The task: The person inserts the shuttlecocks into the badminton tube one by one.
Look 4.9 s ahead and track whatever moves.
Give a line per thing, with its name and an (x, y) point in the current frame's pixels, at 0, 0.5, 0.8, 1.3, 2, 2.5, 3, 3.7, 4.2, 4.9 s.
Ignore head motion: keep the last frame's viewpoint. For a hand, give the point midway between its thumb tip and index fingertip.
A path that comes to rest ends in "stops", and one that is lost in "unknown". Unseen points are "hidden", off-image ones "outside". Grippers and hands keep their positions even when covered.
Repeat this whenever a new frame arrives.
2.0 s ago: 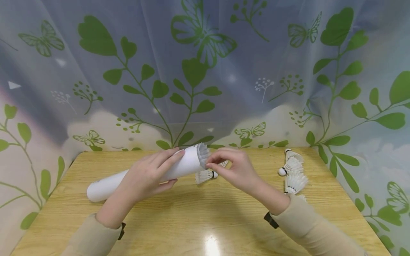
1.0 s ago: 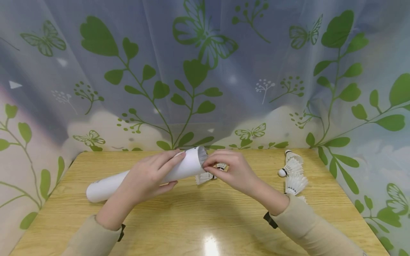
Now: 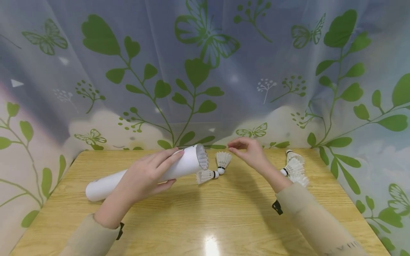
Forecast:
white feather shuttlecock: (223, 161) (223, 161) (223, 161) (223, 162) (227, 157) (229, 146) (224, 139) (214, 147) (205, 156) (204, 156)
right hand: (228, 147) (230, 148) (229, 152) (229, 155) (233, 154) (234, 145) (233, 138) (226, 147) (212, 158) (204, 162)

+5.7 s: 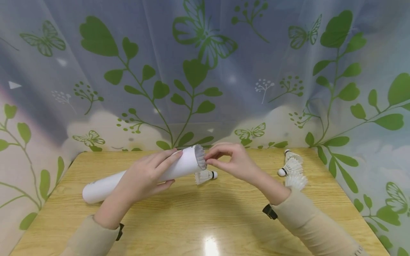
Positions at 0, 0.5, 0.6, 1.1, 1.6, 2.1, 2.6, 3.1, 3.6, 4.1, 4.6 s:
white feather shuttlecock: (205, 176) (205, 176) (205, 176) (205, 176) (202, 176) (207, 177) (211, 181) (215, 171) (225, 153) (221, 144) (209, 147)
right hand: (206, 159) (210, 161) (209, 163) (205, 169) (202, 170) (205, 171) (209, 172) (216, 164) (227, 147) (227, 139) (214, 147)

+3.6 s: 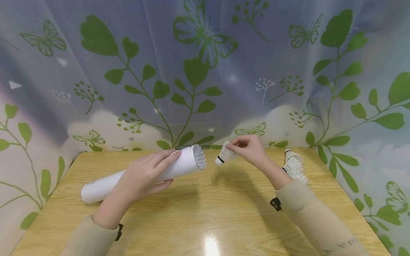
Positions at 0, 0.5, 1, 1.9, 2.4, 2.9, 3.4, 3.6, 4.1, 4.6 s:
white feather shuttlecock: (225, 153) (221, 144) (209, 147) (203, 154) (203, 155) (201, 155) (201, 157) (201, 157) (201, 157) hidden
right hand: (227, 147) (228, 139) (215, 147) (208, 159) (207, 159) (202, 162) (201, 164) (201, 164) (203, 163) (229, 153)

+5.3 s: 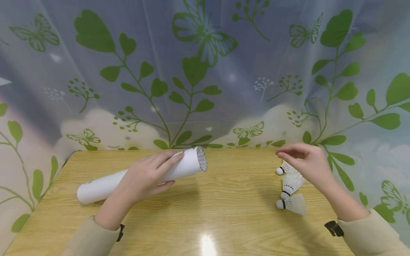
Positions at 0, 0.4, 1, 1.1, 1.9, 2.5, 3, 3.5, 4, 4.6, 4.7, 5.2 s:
white feather shuttlecock: (293, 204) (293, 204) (293, 204) (293, 204) (294, 201) (287, 185) (269, 166) (247, 154) (226, 150) (211, 155) (210, 155) (207, 159)
right hand: (274, 153) (298, 168) (302, 195) (300, 197) (297, 197) (289, 182) (273, 163) (251, 153) (232, 150) (216, 155) (214, 155) (207, 160)

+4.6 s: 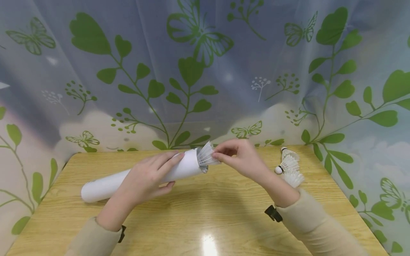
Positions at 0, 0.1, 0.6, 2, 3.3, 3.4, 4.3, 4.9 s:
white feather shuttlecock: (206, 155) (205, 155) (202, 160) (198, 161) hidden hidden hidden hidden
right hand: (213, 155) (211, 155) (204, 160) (197, 167) (268, 146) (276, 148) (296, 164) (295, 171)

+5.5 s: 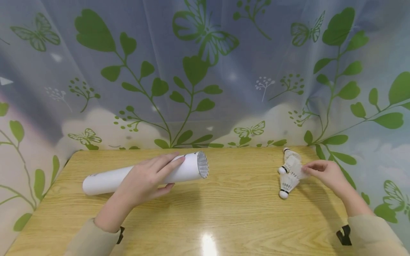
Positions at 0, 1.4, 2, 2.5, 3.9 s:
white feather shuttlecock: (296, 170) (261, 142) (228, 147) (210, 154) (206, 161)
right hand: (298, 167) (263, 138) (235, 145) (214, 154) (207, 164)

